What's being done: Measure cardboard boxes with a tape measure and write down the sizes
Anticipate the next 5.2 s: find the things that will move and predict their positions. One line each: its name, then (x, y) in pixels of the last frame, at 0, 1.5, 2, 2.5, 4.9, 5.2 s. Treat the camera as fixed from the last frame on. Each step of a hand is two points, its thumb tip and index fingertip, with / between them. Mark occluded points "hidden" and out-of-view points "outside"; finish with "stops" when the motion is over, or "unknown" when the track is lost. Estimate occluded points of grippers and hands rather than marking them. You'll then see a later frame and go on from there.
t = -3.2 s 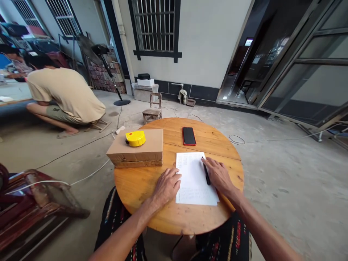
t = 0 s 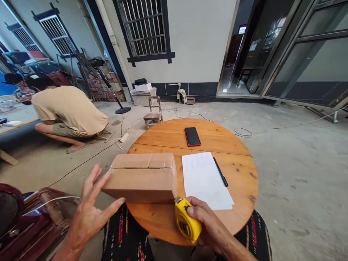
brown cardboard box: (142, 178) (142, 178) (142, 178) (142, 178) (150, 171) (151, 171)
yellow tape measure: (187, 220) (188, 245) outside hidden outside (171, 218)
right hand: (188, 210)/(181, 209) outside/(181, 242) unknown

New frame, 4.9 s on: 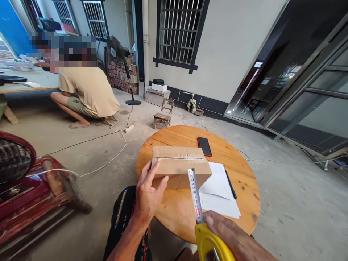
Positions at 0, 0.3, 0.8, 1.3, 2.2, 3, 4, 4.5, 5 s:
brown cardboard box: (179, 167) (180, 167) (183, 167) (181, 168) (179, 166) (172, 171) (167, 152) stops
yellow tape measure: (213, 245) (202, 210) (191, 222) (202, 231) (211, 224) (211, 170) (201, 224) (208, 229) (166, 165)
left hand: (163, 176)/(159, 163) (161, 177)/(159, 163) (172, 161)/(172, 172) (170, 162)/(171, 159) (159, 176)/(157, 161) (150, 180)/(144, 163) (151, 180)/(146, 164) (146, 187)/(142, 183) unknown
right hand: (208, 213)/(195, 227) (193, 180)/(189, 190) (183, 194)/(180, 204) (198, 203)/(190, 220) (211, 204)/(202, 198) (207, 152)/(202, 159) (192, 200)/(185, 203) (209, 240)/(202, 220) (164, 177)/(173, 162)

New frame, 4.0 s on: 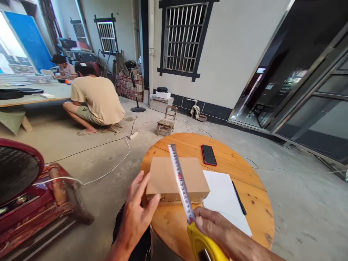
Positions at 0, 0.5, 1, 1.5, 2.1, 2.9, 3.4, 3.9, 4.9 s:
yellow tape measure: (207, 246) (216, 252) (169, 175) (172, 154) stops
black pen: (239, 197) (239, 197) (239, 197) (247, 206) (257, 203) (236, 185) (230, 191) (228, 191) (227, 190)
left hand: (153, 193)/(149, 175) (148, 201)/(144, 196) unknown
right hand: (197, 219)/(189, 220) outside/(208, 241) (167, 190)/(176, 174) (236, 186)/(232, 187) (261, 206)/(251, 199) (227, 181)/(224, 183) (217, 185)/(215, 188) stops

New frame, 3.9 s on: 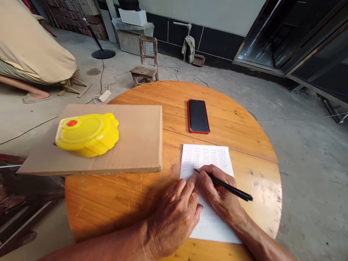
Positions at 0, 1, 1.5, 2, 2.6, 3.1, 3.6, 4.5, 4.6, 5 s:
black pen: (223, 185) (223, 185) (225, 184) (225, 184) (229, 184) stops

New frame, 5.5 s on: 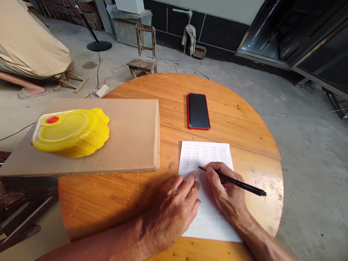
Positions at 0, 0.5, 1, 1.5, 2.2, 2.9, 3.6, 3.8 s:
brown cardboard box: (94, 138) (94, 138) (94, 138) (94, 138) (94, 138) (94, 138) (94, 138) (97, 153)
yellow tape measure: (71, 132) (71, 132) (71, 132) (71, 132) (71, 132) (71, 132) (71, 132) (64, 128)
black pen: (232, 181) (231, 181) (231, 181) (242, 182) (211, 190) (212, 202) stops
left hand: (198, 197)/(201, 186) (198, 197)/(201, 185) (198, 196)/(200, 185) (197, 197)/(200, 185) (190, 210)/(195, 195) (184, 236)/(191, 217) outside outside/(7, 127)
right hand: (210, 168)/(206, 172) (208, 168)/(204, 172) (209, 168)/(204, 173) (215, 166)/(211, 169) (229, 188)/(214, 176) (241, 218)/(231, 203) (143, 210)/(141, 182) (47, 157)/(67, 106)

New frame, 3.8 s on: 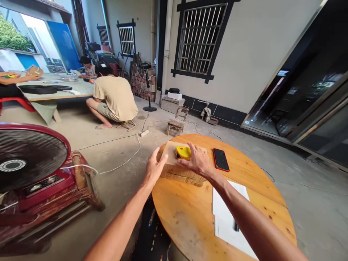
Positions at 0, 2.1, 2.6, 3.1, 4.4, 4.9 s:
brown cardboard box: (182, 165) (192, 185) (192, 185) (193, 186) (191, 179) (192, 177)
yellow tape measure: (183, 152) hidden hidden (269, 202) hidden hidden

